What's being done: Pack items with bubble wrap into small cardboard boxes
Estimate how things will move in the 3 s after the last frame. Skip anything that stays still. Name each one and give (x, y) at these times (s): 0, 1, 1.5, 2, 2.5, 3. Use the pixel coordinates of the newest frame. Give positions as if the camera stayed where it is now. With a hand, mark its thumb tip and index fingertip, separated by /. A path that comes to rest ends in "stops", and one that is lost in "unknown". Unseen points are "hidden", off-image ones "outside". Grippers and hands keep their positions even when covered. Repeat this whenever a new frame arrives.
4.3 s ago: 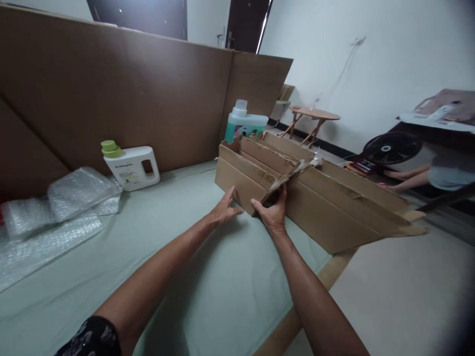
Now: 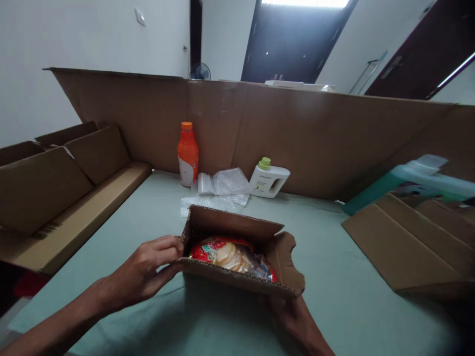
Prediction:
small cardboard box with snack bag: (237, 257) (241, 234) (238, 231) (232, 229) stops
bubble wrap sheet: (206, 184) (206, 183) (143, 258) (212, 327) (232, 348) (223, 302)
left hand: (179, 260)/(183, 268) (202, 179)/(199, 180) (135, 250)/(138, 249) (187, 313)/(209, 275) outside/(218, 327) (163, 324)/(165, 314)
right hand: (264, 289)/(258, 268) (260, 266)/(258, 263) (258, 263)/(256, 252) (240, 346)/(226, 293) (263, 295)/(259, 294) (271, 310)/(262, 313)

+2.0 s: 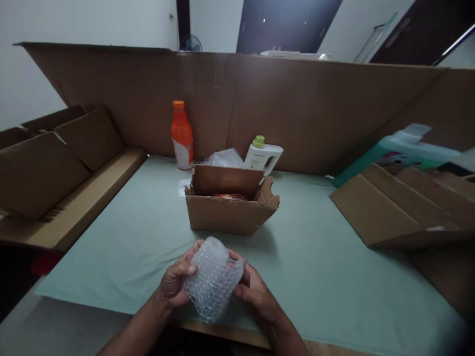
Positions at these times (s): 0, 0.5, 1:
bubble wrap sheet: (213, 278) (230, 289) (223, 262)
left hand: (192, 267)/(209, 240) (201, 308)/(218, 279) (173, 282)/(173, 274)
right hand: (237, 288)/(225, 255) (257, 253)/(254, 254) (264, 266)/(256, 269)

